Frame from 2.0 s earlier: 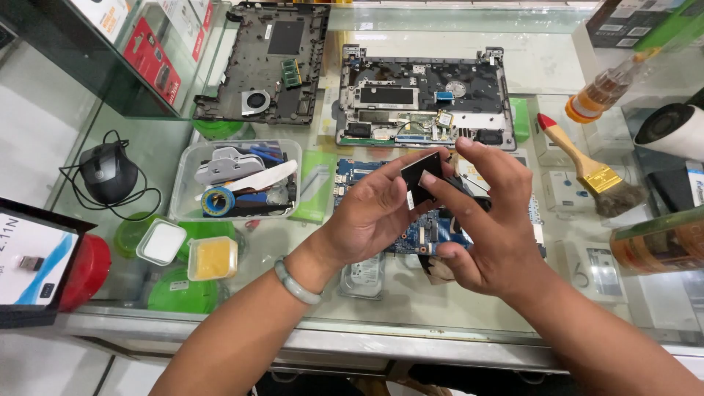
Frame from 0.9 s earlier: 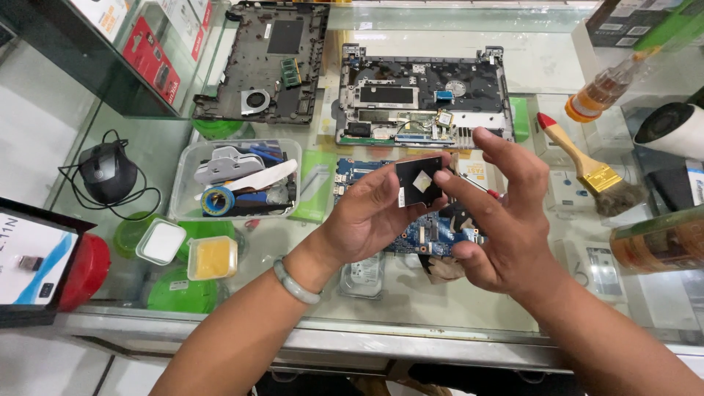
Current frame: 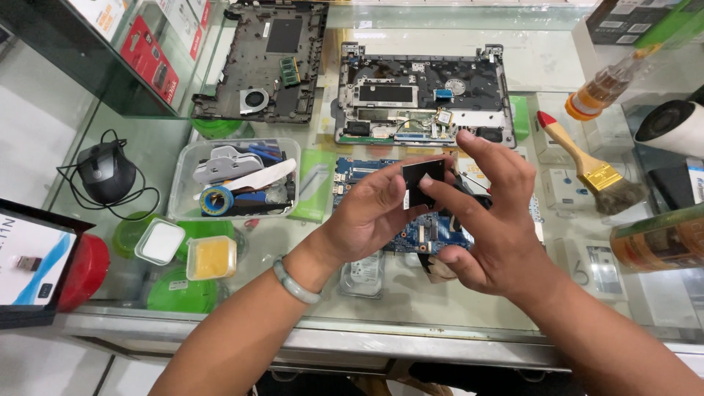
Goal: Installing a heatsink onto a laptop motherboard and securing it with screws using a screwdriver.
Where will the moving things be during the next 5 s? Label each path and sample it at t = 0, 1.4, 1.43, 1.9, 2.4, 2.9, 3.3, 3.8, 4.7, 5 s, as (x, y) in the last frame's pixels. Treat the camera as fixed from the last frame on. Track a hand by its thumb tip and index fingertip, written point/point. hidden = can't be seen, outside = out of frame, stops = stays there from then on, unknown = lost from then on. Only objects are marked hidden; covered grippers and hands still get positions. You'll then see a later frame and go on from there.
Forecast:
right hand: (450, 258)/(424, 183) (470, 251)/(436, 180) (472, 250)/(437, 180) (457, 252)/(429, 184) (446, 255)/(426, 177) (447, 253)/(422, 188) (459, 255)/(431, 190) (447, 255)/(421, 185) stops

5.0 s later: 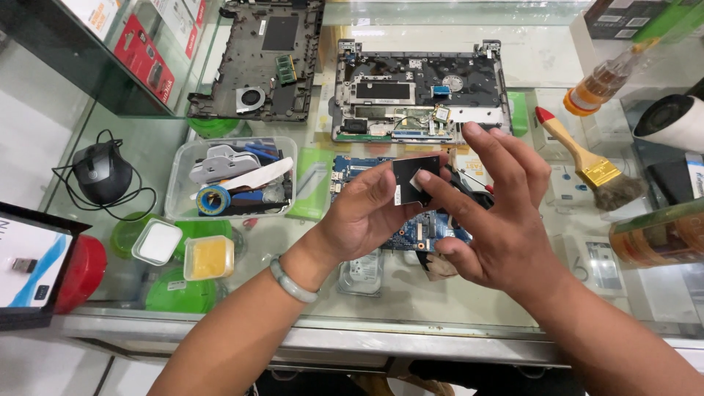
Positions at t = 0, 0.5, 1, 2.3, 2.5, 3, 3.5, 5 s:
square finned heatsink with black underside: (416, 179) (417, 182) (417, 182) (418, 181) (418, 181) (414, 178) (414, 180) (329, 117)
left hand: (391, 175)/(438, 163) (393, 176)/(441, 161) (392, 175)/(442, 160) (392, 176)/(439, 161) (394, 178)/(441, 163) (387, 172)/(438, 158) (386, 174)/(435, 166) (295, 114)/(357, 87)
right hand: (444, 251)/(422, 176) (450, 259)/(428, 182) (451, 253)/(426, 184) (473, 254)/(442, 173) (450, 255)/(423, 180) (462, 262)/(429, 189) (457, 253)/(426, 182) (463, 180)/(458, 147)

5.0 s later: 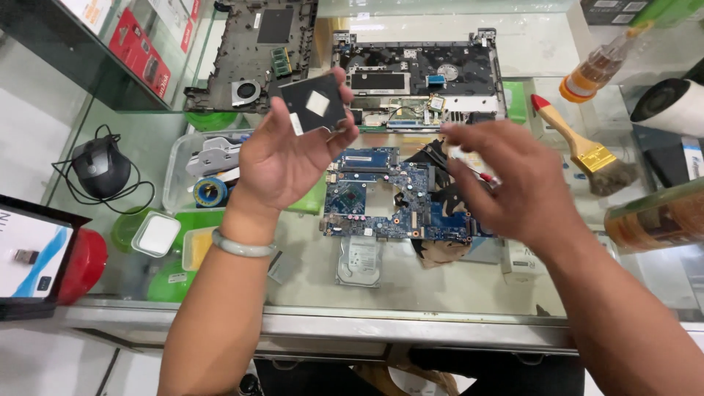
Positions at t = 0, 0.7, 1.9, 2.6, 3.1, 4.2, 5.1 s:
square finned heatsink with black underside: (313, 105) (358, 119) (345, 118) (347, 123) (362, 140) (369, 133) (367, 143)
blue laptop motherboard: (416, 200) (416, 200) (433, 188) (430, 191) (430, 195) (419, 198) (421, 193)
camouflage cloth: (451, 201) (451, 201) (464, 178) (467, 180) (465, 181) (465, 179) (516, 127)
left hand: (279, 102)/(341, 75) (357, 128)/(368, 110) (345, 102)/(355, 115) (343, 101)/(359, 128) (367, 124)/(373, 133) (376, 137)/(376, 129) (376, 141)/(365, 133)
right hand: (449, 165)/(443, 132) (471, 175)/(448, 146) (475, 156)/(464, 146) (475, 161)/(468, 153) (475, 168)/(469, 162) (479, 171)/(482, 165) (583, 105)/(583, 93)

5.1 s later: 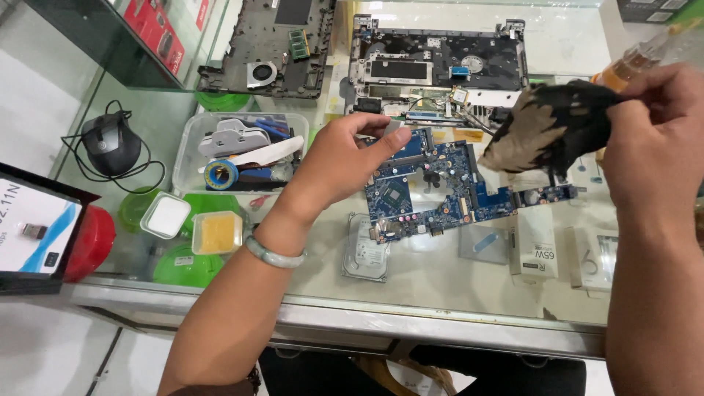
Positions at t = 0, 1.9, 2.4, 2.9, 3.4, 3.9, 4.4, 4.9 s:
square finned heatsink with black underside: (394, 133) (401, 156) (397, 157) (395, 154) (404, 159) (405, 166) (403, 168) (397, 159)
blue laptop motherboard: (449, 189) (449, 201) (442, 205) (461, 205) (465, 212) (440, 223) (445, 225) (424, 225)
camouflage cloth: (550, 126) hidden hidden (694, 106) (614, 117) stops
screwdriver with clear and red handle: hidden (512, 152) (512, 152) (512, 152) (512, 152) (512, 159) (517, 145) (566, 147)
black curved tweezers: (480, 123) (480, 123) (480, 123) (480, 123) (480, 123) (480, 132) (487, 124) (506, 139)
left hand: (406, 131)/(391, 123) (414, 159)/(398, 143) (413, 161)/(397, 140) (411, 158)/(397, 135) (421, 168)/(407, 144) (423, 176)/(413, 156) (423, 180)/(408, 157) (417, 173)/(401, 143)

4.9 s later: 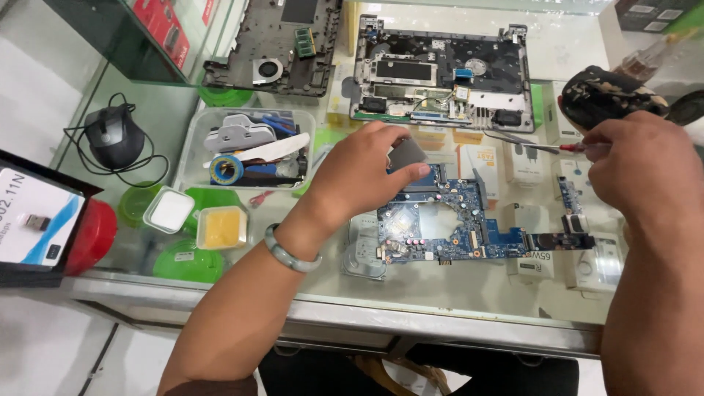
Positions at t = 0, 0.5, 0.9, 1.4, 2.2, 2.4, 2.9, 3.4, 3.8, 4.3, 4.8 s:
square finned heatsink with black underside: (406, 155) (424, 147) (350, 72) (315, 64) (385, 99) (377, 96) (369, 79) (365, 72) (379, 76) (435, 137) (463, 173)
screwdriver with clear and red handle: (570, 147) (543, 141) (457, 156) (420, 185) (439, 192) (441, 190) (424, 184) (508, 157) (494, 167) (511, 168) (535, 169)
black curved tweezers: (510, 139) (497, 130) (409, 128) (378, 157) (405, 167) (409, 168) (398, 164) (397, 144) (394, 141) (389, 137) (383, 132)
left hand: (426, 168)/(410, 139) (439, 164)/(426, 121) (358, 87)/(306, 52) (328, 81)/(268, 55) (407, 105)/(317, 59) (401, 103)/(306, 54) (394, 93)/(294, 40) (383, 80)/(316, 28) (400, 91)/(342, 34) (414, 163)/(386, 49) (460, 211)/(442, 98)
right hand: (600, 147)/(590, 144) (573, 139)/(552, 144) (454, 170)/(460, 162) (423, 200)/(422, 187) (448, 196)/(439, 195) (447, 199)/(444, 192) (424, 188)/(433, 189) (499, 156)/(505, 156) (489, 165)/(491, 163) (495, 140)/(503, 117) (503, 187)/(527, 142)

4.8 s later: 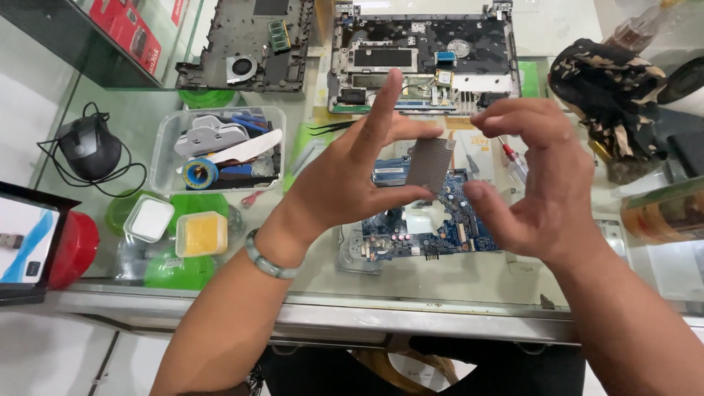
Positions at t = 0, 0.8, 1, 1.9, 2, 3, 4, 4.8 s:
square finned heatsink with black underside: (429, 164) (424, 155) (436, 144) (407, 155) (422, 154) (440, 138) (442, 135) (458, 137)
blue laptop motherboard: (450, 215) (450, 215) (450, 215) (436, 211) (445, 204) (431, 43) (438, 52) (430, 58)
left hand: (433, 203)/(395, 85) (422, 207)/(419, 101) (359, 144)/(392, 124) (383, 151)/(381, 171) (388, 167)/(385, 185) (367, 105)/(375, 87) (374, 116)/(384, 100) (365, 122)/(376, 90)
right hand: (472, 176)/(495, 126) (429, 191)/(434, 125) (446, 176)/(453, 95) (408, 184)/(448, 123) (416, 183)/(470, 123) (443, 158)/(489, 99) (453, 154)/(489, 101) (442, 168)/(512, 115)

